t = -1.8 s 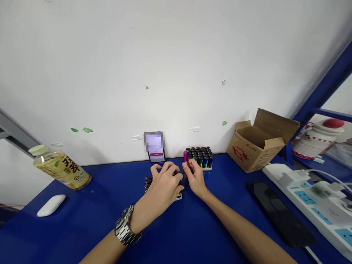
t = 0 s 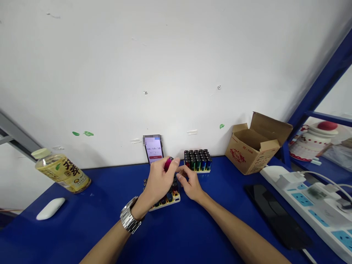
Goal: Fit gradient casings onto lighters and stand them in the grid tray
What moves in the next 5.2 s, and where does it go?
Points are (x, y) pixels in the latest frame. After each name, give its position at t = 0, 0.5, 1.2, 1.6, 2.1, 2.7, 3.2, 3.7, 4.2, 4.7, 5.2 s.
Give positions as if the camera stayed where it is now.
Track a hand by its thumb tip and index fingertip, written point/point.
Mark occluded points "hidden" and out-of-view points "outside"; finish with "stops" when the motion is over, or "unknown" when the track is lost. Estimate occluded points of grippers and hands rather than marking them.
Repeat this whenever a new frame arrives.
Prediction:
white grid tray of lighters: (167, 197) (167, 197) (167, 197) (167, 197) (167, 197) (176, 196) (182, 195) (183, 194) stops
magenta gradient lighter: (168, 164) (181, 172) (172, 178) (173, 180) (176, 192) hidden hidden hidden hidden hidden hidden
bunch of red, magenta and gold lighters: hidden hidden hidden hidden hidden hidden hidden (172, 189) (167, 191) (165, 185) (151, 185)
left hand: (176, 159)/(167, 172) (186, 171)/(189, 168) (177, 186)/(177, 186) (179, 185)/(177, 180) (160, 189)/(149, 167) (162, 173)/(169, 168) (164, 173)/(171, 167) (172, 191)/(171, 190) (172, 189)/(171, 188) (173, 184)/(171, 181) (154, 172)/(153, 176)
right hand: (177, 173)/(175, 174) (181, 170)/(179, 174) (182, 168)/(180, 171) (181, 169)/(179, 174) (180, 171)/(174, 170) (192, 171)/(183, 172) (198, 170)/(189, 168) (198, 172)/(190, 168) (198, 172)/(190, 171) stops

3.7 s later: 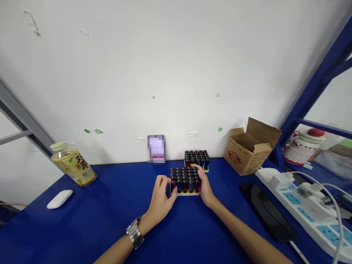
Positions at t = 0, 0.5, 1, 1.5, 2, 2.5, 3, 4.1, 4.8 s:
bunch of red, magenta and gold lighters: (174, 184) (169, 186) (167, 180) (154, 180) (158, 181) (158, 180) (152, 188) (143, 185) (156, 178)
blue-yellow gradient lighter: hidden hidden hidden (173, 175) (173, 175) (170, 171) (166, 178) stops
left hand: (174, 186)/(173, 185) (174, 184)/(173, 183) (175, 180)/(173, 177) (158, 169)/(157, 172) (166, 166)/(161, 171) (171, 167)/(166, 173) (158, 172)/(153, 179) (137, 191)/(129, 186) (163, 184)/(164, 169)

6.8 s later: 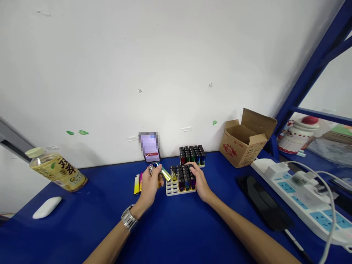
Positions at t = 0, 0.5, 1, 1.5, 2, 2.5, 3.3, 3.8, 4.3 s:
bunch of blue, pink and gold lighters: (161, 173) (162, 177) (157, 180) (147, 195) (149, 201) (146, 202) stops
silver-gold gradient lighter: (174, 175) (174, 175) (169, 171) (163, 192) stops
blue-yellow gradient lighter: hidden hidden hidden hidden hidden (121, 216) (111, 204) (127, 179) (128, 178)
left hand: (162, 164)/(160, 173) (170, 173)/(168, 170) (170, 167)/(167, 172) (157, 176)/(148, 183) (154, 182)/(144, 182) (155, 161)/(150, 146) (112, 207)/(113, 205) (142, 189)/(138, 192) (132, 180)/(129, 174)

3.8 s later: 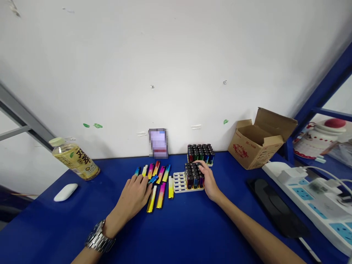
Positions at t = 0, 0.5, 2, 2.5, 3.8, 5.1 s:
bunch of blue, pink and gold lighters: (156, 195) (156, 195) (161, 189) (160, 185) (158, 192) (158, 192)
bunch of red, silver and blue lighters: hidden hidden hidden hidden (180, 175) (184, 169)
left hand: (150, 183)/(146, 185) (141, 173)/(138, 168) (170, 201)/(174, 181) (166, 192)/(171, 177) (184, 174)/(181, 176) (191, 173)/(188, 169)

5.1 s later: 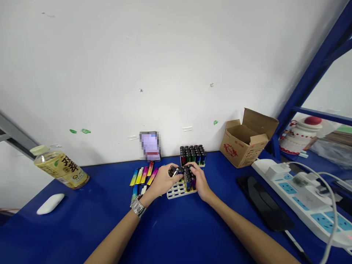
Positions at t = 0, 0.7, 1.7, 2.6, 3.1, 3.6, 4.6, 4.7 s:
large bunch of gradient lighters: hidden hidden hidden hidden hidden (183, 191) (174, 185) (172, 182)
left hand: (183, 175)/(180, 171) (178, 167)/(168, 170) (167, 166)/(163, 169) (165, 164)/(165, 163) (194, 195)/(187, 195) (188, 189)/(185, 189) (176, 183)/(175, 186) (177, 177)/(173, 186)

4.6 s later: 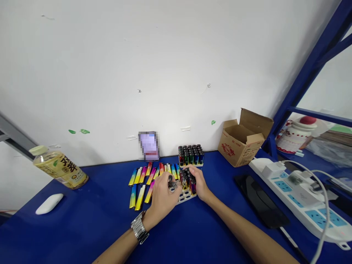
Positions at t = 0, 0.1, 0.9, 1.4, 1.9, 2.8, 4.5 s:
white grid tray of lighters: (184, 191) (183, 191) (181, 194) (180, 195) (174, 193) stops
large bunch of gradient lighters: (173, 184) (170, 181) (179, 177) (177, 174) (149, 177) (139, 179) (136, 183)
left hand: (175, 182)/(173, 185) (175, 176)/(171, 185) (185, 175)/(184, 170) (182, 170)/(181, 167) (160, 166)/(153, 171) (140, 173)/(137, 177) (140, 177)/(139, 169)
right hand: (190, 167)/(184, 173) (190, 168)/(184, 173) (187, 169)/(180, 172) (187, 169)/(181, 175) (186, 170)/(180, 178) stops

